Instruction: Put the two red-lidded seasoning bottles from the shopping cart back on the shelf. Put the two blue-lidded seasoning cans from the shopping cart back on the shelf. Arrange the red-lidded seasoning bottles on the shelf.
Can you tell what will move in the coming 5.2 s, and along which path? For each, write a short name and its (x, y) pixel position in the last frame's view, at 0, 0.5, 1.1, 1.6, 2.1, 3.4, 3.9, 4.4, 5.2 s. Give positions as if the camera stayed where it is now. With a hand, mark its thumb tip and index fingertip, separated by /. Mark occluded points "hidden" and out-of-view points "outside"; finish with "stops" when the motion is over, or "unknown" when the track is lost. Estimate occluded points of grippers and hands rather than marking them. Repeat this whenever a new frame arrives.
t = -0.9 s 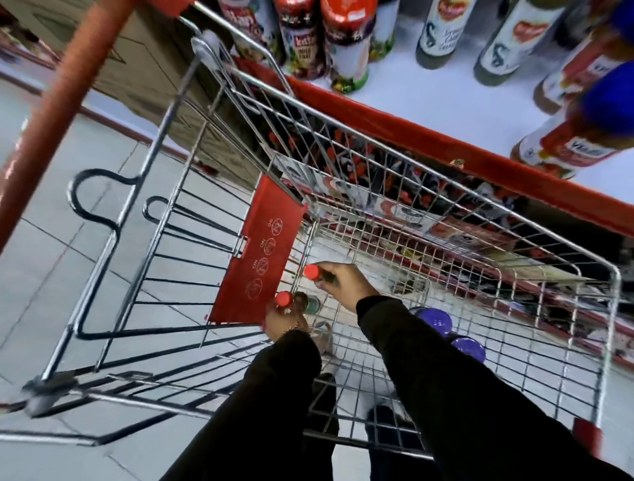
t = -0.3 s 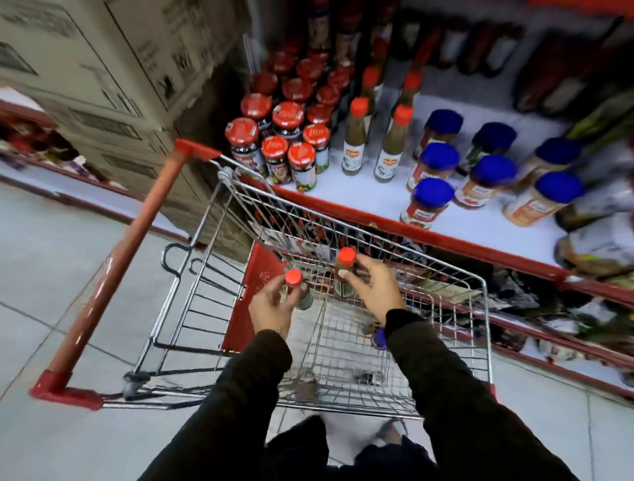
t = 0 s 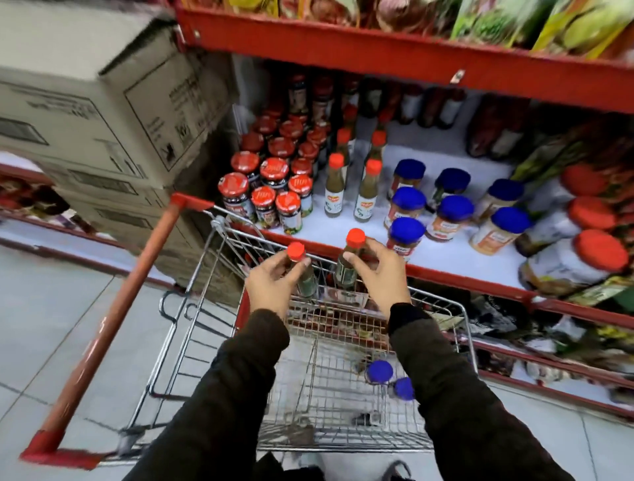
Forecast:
red-capped green sauce bottle: (302, 270) (329, 213) (324, 218) stops
red-capped green sauce bottle: (350, 259) (365, 222) stops
blue-lidded jar with green label: (376, 372) (376, 372) (376, 372) (376, 372) (379, 374) (443, 277) (457, 247) stops
blue-lidded jar with orange label: (401, 389) (401, 389) (401, 389) (401, 389) (404, 388) (511, 291) (513, 258) (507, 260) (505, 261)
left hand: (310, 262)/(298, 252) (338, 204)/(332, 193) (337, 216)/(318, 204) (363, 328)/(352, 308) (373, 388)/(369, 364) (445, 295)/(424, 267) (460, 263)/(442, 237) (459, 265)/(441, 240) (331, 215)/(308, 192)
right hand: (345, 254)/(351, 243) (361, 216)/(365, 209) (363, 229)/(376, 211) (405, 334)/(409, 312) (411, 405)/(405, 380) (499, 303)/(523, 283) (507, 270)/(524, 249) (507, 275)/(535, 245) (366, 215)/(384, 198)

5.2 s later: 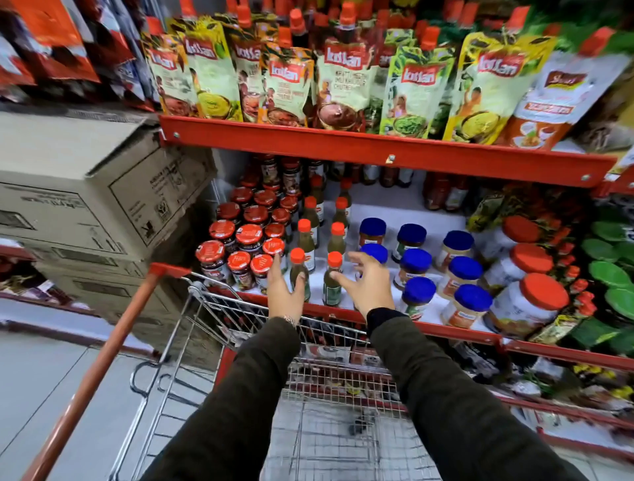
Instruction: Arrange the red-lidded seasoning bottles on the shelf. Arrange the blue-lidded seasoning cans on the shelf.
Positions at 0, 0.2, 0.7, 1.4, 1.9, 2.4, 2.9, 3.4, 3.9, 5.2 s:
left hand: (301, 275)/(280, 255) (301, 272)/(298, 256) (309, 267)/(296, 259) (308, 268)/(294, 258) (303, 272)/(295, 261) (307, 271)/(293, 265) (308, 276)/(288, 267) (407, 298)/(405, 291) (406, 291)/(409, 289) (464, 306)/(476, 309)
right hand: (332, 274)/(348, 256) (326, 271)/(338, 264) (327, 275)/(334, 262) (331, 277)/(332, 256) (329, 277)/(332, 261) (331, 279)/(330, 267) (370, 270)/(373, 251) (442, 286)/(439, 283) (455, 290)/(432, 287) (511, 305)/(481, 302)

